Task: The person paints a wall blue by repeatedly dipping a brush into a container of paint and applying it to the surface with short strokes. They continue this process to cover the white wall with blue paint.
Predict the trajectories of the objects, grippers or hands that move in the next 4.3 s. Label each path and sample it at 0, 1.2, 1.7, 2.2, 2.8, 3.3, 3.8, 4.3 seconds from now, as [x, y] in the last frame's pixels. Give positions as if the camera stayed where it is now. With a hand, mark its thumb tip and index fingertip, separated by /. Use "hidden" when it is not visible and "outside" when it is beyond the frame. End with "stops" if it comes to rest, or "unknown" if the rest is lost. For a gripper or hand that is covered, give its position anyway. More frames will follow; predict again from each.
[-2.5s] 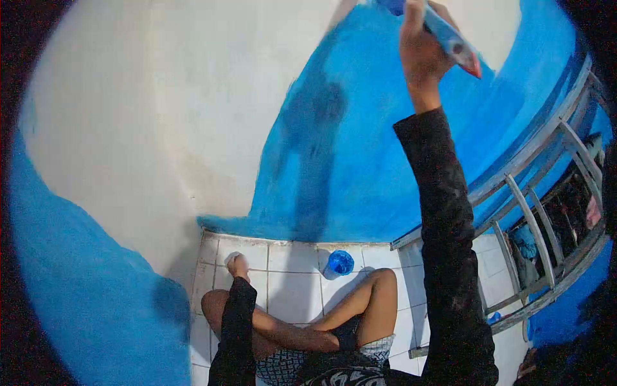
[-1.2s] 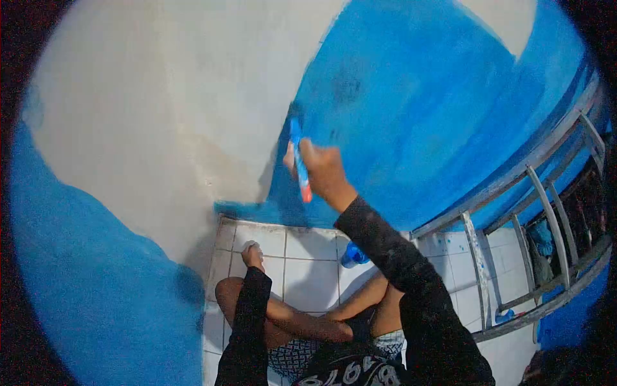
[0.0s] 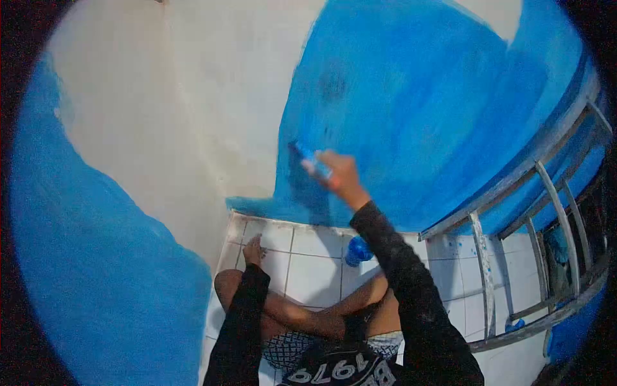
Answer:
blue paintbrush with red-tipped handle: [310, 159] [289, 187] [299, 164] [278, 230] [298, 189] [330, 127] [333, 173] [361, 98]
right hand: [312, 171]/[314, 159] [291, 193]/[293, 181] [301, 171]/[297, 154] [283, 234]/[278, 224] [335, 73]/[330, 63] [332, 134]/[327, 118] [330, 176]/[334, 171] [364, 99]/[364, 86]

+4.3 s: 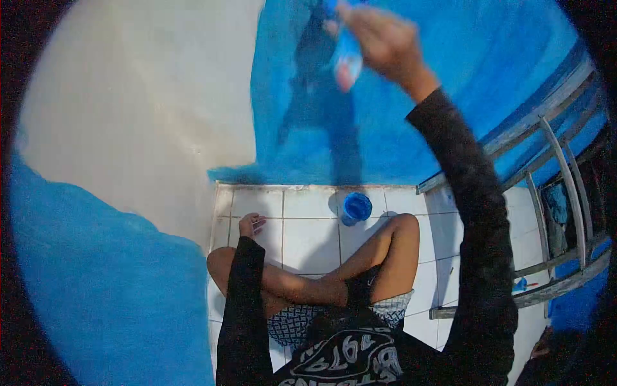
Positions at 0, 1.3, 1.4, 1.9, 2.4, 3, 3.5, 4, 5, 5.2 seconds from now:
blue paintbrush with red-tipped handle: [342, 34] [382, 215] [380, 212] [400, 209] [348, 183] [345, 187] [303, 169] [296, 172] [280, 147] [281, 158]
small cup of blue paint: [355, 208] [355, 208] [355, 208] [356, 208] [324, 230] [314, 246] stops
left hand: [250, 214]/[257, 214] [310, 239]/[302, 217] [330, 237]/[316, 208] [363, 224]/[346, 200] [330, 245]/[321, 222] [318, 257]/[311, 239] [317, 256]/[311, 238] [311, 255]/[307, 238] [316, 257]/[310, 238] [314, 259]/[309, 240]
right hand: [346, 35]/[345, 20] [392, 211]/[391, 215] [389, 209]/[388, 213] [406, 212]/[402, 209] [341, 183]/[347, 179] [343, 194]/[345, 183] [312, 174]/[304, 162] [302, 178]/[297, 172] [286, 148]/[279, 138] [287, 163]/[284, 159]

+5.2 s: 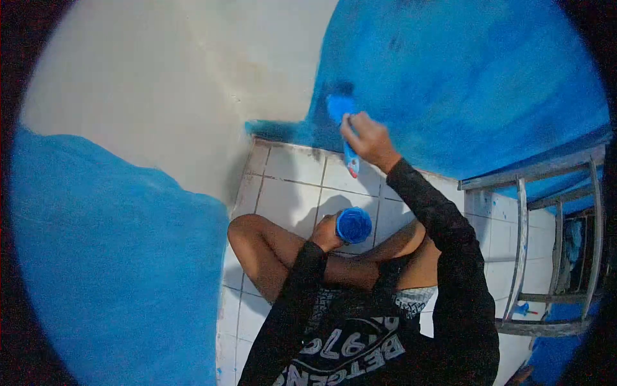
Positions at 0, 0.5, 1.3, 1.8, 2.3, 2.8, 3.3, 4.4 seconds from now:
blue paintbrush with red-tipped handle: [345, 124] [338, 139] [366, 164] [442, 92] [439, 106] [389, 189] [418, 198] [429, 202]
small cup of blue paint: [353, 226] [352, 226] [350, 225] [351, 225] [353, 225] [353, 227] [366, 211] [376, 210]
left hand: [351, 239]/[349, 217] [351, 238]/[347, 219] [349, 242]/[343, 215] [352, 242]/[346, 214] [353, 241]/[347, 216] [355, 241]/[349, 214] [367, 226]/[359, 198] [379, 231]/[359, 199]
right hand: [351, 131]/[349, 125] [345, 143]/[342, 135] [371, 173]/[366, 165] [445, 106]/[449, 88] [440, 118]/[441, 104] [388, 199]/[390, 191] [426, 197]/[420, 204] [427, 199]/[428, 205]

